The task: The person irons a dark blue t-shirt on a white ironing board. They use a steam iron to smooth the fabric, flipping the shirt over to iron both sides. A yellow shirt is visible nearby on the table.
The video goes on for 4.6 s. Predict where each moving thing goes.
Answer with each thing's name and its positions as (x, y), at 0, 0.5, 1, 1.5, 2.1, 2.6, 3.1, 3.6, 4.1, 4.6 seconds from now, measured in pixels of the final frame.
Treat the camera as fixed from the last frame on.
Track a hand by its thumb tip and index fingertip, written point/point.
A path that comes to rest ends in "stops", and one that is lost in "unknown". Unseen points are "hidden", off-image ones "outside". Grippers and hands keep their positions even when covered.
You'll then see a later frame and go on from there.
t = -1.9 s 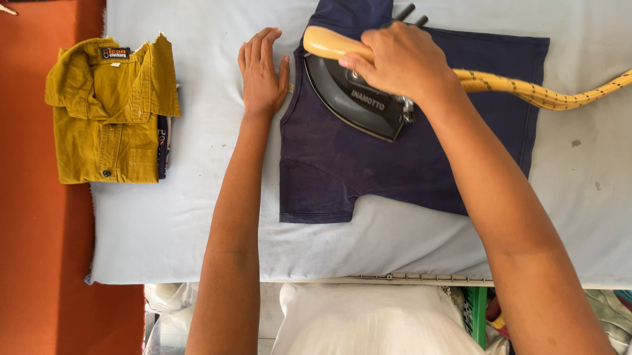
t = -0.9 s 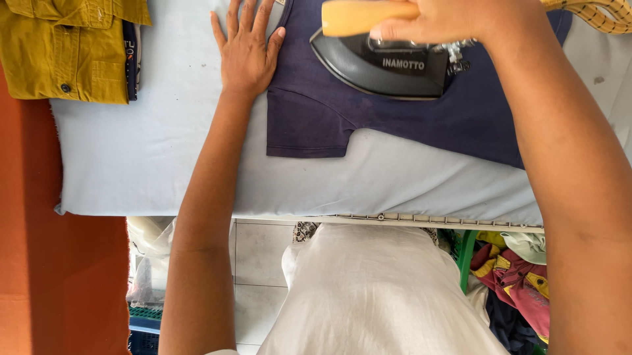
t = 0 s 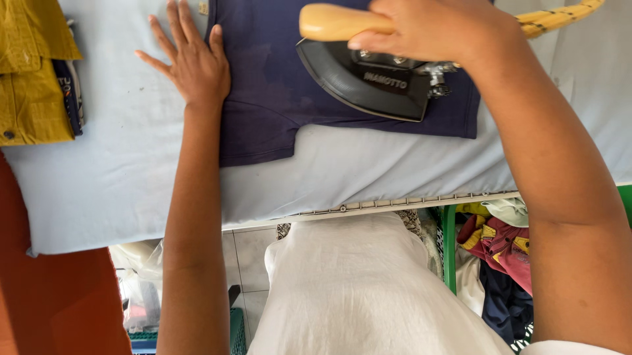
black steam iron with wooden handle: (369, 65) (395, 72) (421, 79) (447, 86) outside outside outside outside outside outside
left hand: (214, 26)/(178, 3) (383, 122)/(383, 103) (428, 144)/(424, 146) (308, 36)/outside (286, 22)/outside outside outside outside outside outside

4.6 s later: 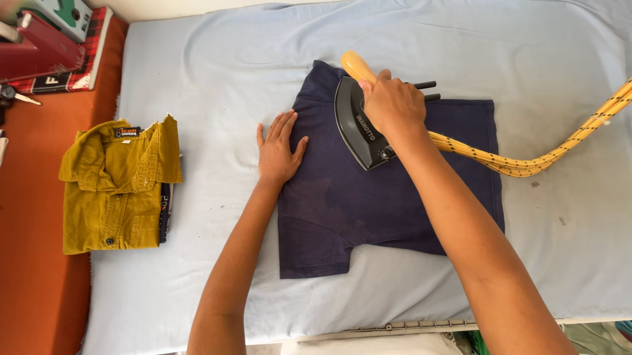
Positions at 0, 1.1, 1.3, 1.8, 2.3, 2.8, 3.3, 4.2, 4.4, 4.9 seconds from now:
black steam iron with wooden handle: (368, 115) (352, 97) (350, 106) (348, 102) (361, 115) (375, 129) (354, 138) (449, 126) (490, 124) (496, 120)
left hand: (306, 138)/(295, 114) (302, 134)/(294, 120) (301, 135)/(294, 121) (302, 136)/(294, 123) (297, 135)/(292, 125) (298, 134)/(294, 123) (293, 132)/(288, 113) (295, 131)/(299, 118) (296, 130)/(299, 118) (354, 134)/(360, 123)
right hand: (360, 83)/(382, 91) (344, 64)/(366, 67) (344, 76)/(366, 76) (339, 74)/(358, 70) unknown

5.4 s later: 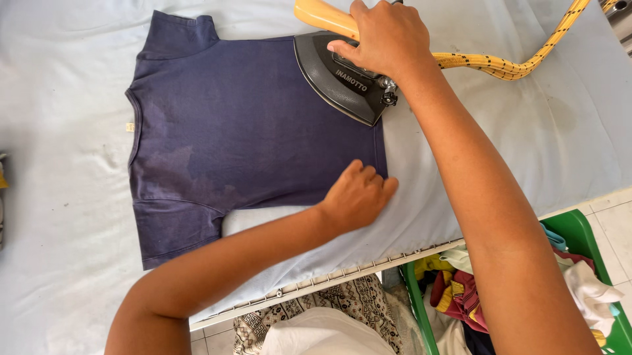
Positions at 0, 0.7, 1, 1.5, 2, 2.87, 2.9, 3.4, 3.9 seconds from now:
black steam iron with wooden handle: (346, 69) (342, 101) (347, 130) (354, 158) (324, 170) (248, 184) (246, 185) (193, 187) (191, 177)
left hand: (378, 193)/(375, 191) (274, 178)/(279, 156) (194, 154)/(169, 113) (176, 155)/(161, 120) (158, 151)/(155, 123) (152, 151)/(157, 127) (152, 151)/(157, 127) (138, 147)/(147, 130) (122, 136)/(117, 127)
right hand: (333, 49)/(363, 25) (333, 92)/(360, 80) (350, 129)/(375, 116) (363, 151)/(391, 137) (331, 161)/(355, 144) (255, 181)/(268, 152) (251, 178)/(267, 150) (179, 179)/(202, 148) (184, 178)/(198, 144)

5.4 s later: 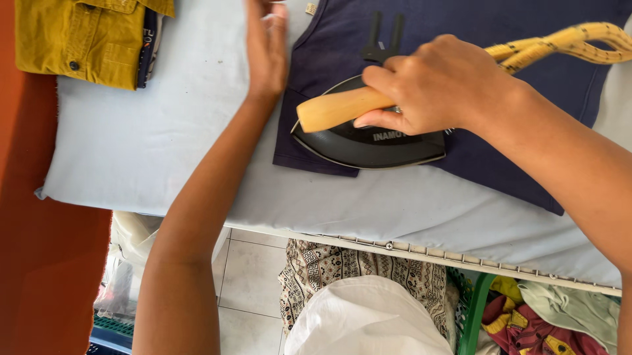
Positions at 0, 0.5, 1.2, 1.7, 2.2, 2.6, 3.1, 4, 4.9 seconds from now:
black steam iron with wooden handle: (370, 122) (476, 116) (561, 129) (581, 114) (625, 34) (631, 30) outside (549, 8) (517, 5)
left hand: (280, 14)/outside (324, 47)/(336, 22) (327, 37)/(321, 25) (352, 3)/outside outside outside outside outside outside
right hand: (364, 121)/(392, 85) (487, 98)/(537, 82) (576, 112)/(629, 112) (621, 89)/outside outside outside outside outside outside

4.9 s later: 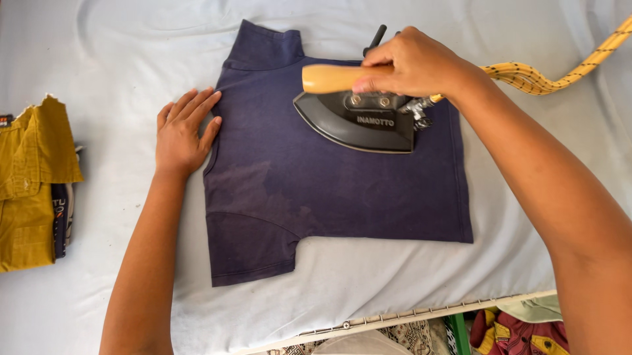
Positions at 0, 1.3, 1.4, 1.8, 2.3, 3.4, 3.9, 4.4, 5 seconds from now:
black steam iron with wooden handle: (359, 107) (282, 110) (281, 103) (296, 147) (278, 152) (341, 195) (403, 166) (462, 138) (446, 227)
left hand: (221, 117)/(218, 93) (203, 121)/(188, 90) (210, 124)/(188, 90) (212, 125)/(197, 95) unknown
right hand: (357, 85)/(369, 74) (267, 83)/(284, 70) (262, 77)/(280, 65) (291, 131)/(307, 113) (260, 136)/(279, 115) (337, 177)/(357, 161) unknown

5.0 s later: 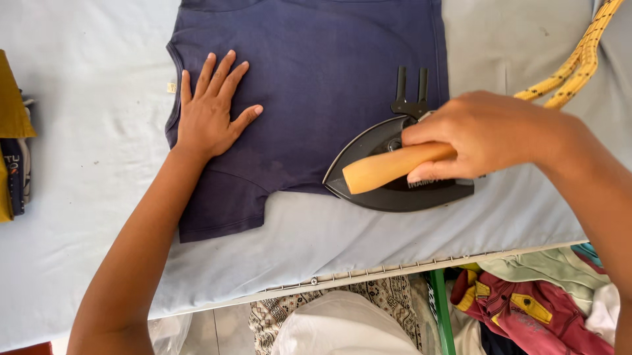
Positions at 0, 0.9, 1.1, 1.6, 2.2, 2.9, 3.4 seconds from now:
black steam iron with wooden handle: (401, 166) (423, 80) (445, 41) (441, 27) (416, 20) (367, 20) (340, 20)
left hand: (263, 105)/(241, 59) (227, 60)/(201, 25) (230, 60)/(203, 22) (228, 58)/(201, 19) (189, 52)/(181, 21) (178, 50)/(172, 27) (176, 50)/(172, 28)
right hand: (413, 179)/(421, 151) (432, 43)/(472, 48) outside/(497, 6) outside outside outside outside

